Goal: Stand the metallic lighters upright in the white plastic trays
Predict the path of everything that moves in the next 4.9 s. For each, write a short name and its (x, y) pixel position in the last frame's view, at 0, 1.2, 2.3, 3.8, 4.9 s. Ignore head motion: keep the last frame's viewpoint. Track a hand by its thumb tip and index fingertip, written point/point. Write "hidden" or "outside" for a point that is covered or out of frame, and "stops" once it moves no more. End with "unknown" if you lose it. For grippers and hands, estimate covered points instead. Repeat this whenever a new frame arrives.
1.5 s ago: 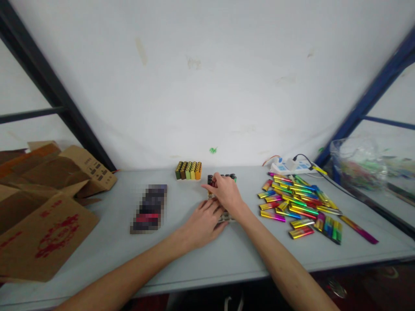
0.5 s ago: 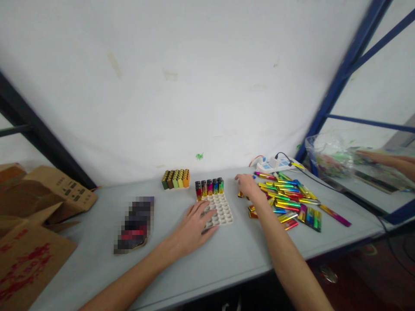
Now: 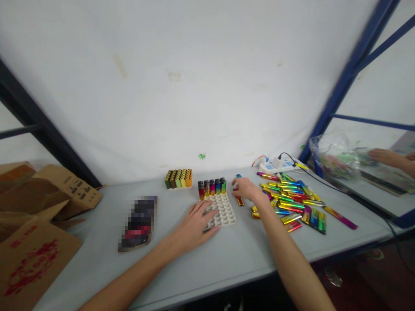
red-gold metallic lighter: (239, 198) (207, 190) stops
blue-gold metallic lighter: (240, 178) (240, 178) hidden (217, 176) (213, 189)
right hand: (235, 193)/(233, 186) (205, 190)/(204, 188) (238, 172)/(234, 167) (217, 177)/(216, 164) (213, 183)/(212, 178)

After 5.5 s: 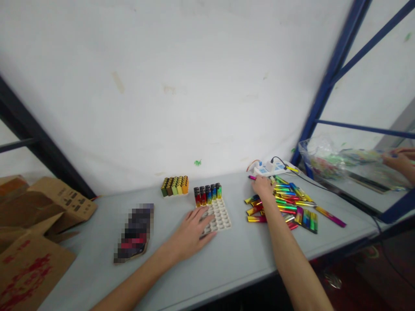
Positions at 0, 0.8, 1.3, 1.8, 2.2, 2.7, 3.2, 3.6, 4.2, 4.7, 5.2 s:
magenta-gold metallic lighter: (256, 179) (221, 174) (223, 180) (222, 174) (224, 178) (223, 181) (221, 185) (221, 187) (217, 193) stops
right hand: (256, 182)/(256, 179) (225, 175)/(223, 174) (217, 180)/(218, 178) (220, 176)/(216, 169) (219, 177)/(221, 175) (217, 180)/(216, 181) (217, 186)/(212, 181) (217, 189)/(218, 182) (215, 195)/(213, 185) (214, 197)/(214, 188) (213, 195)/(213, 189)

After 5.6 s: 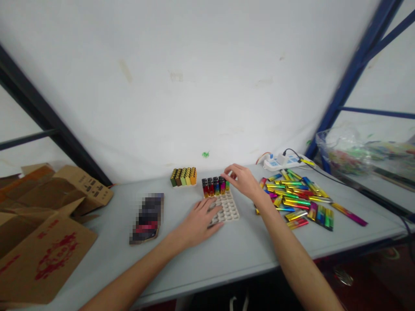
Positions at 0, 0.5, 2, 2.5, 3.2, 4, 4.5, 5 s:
pink-gold metallic lighter: (262, 182) hidden (233, 179) (230, 184) stops
right hand: (223, 175)/(225, 175) (256, 181)/(251, 178) (232, 184)/(231, 179) (230, 185)/(230, 179) (228, 182)/(228, 179) (228, 182)/(226, 180) (234, 174)/(234, 174) unknown

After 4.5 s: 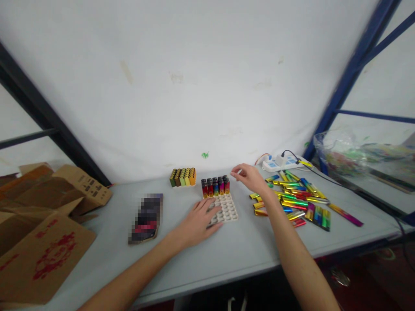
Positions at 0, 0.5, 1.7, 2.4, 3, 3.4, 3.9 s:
green-gold metallic lighter: hidden hidden (237, 183) (233, 169) (208, 191) stops
left hand: (221, 223)/(223, 209) (221, 224)/(223, 209) (220, 224)/(222, 209) (220, 223)/(222, 210) (224, 227)/(221, 229) (222, 223)/(213, 236) (219, 221)/(211, 234)

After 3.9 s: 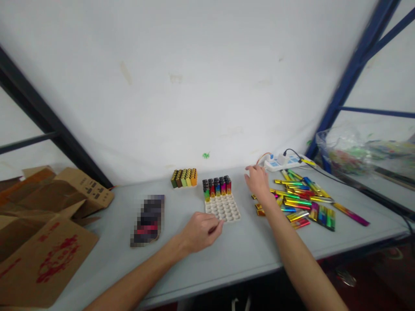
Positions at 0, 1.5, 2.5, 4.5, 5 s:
blue-gold metallic lighter: hidden (224, 179) (213, 192) stops
right hand: (247, 174)/(244, 171) (220, 180)/(221, 178) (211, 193)/(210, 188) unknown

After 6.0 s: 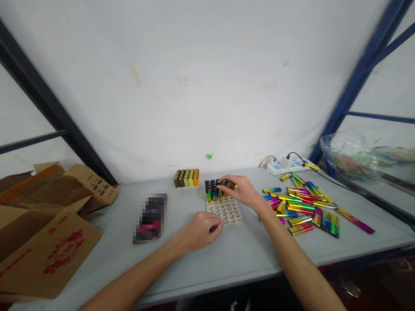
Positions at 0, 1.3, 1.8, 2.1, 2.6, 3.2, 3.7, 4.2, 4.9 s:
green-gold metallic lighter: (230, 185) (220, 192) stops
gold metallic lighter: hidden hidden hidden hidden hidden (239, 190) (237, 173) (226, 190) (226, 193)
right hand: (219, 188)/(219, 185) (214, 191)/(225, 190) (214, 191)/(224, 191) (216, 192)/(225, 193) (220, 183)/(230, 189) (243, 194)/(243, 192) (237, 171)/(239, 165) (221, 190)/(219, 183) (222, 190)/(228, 186)

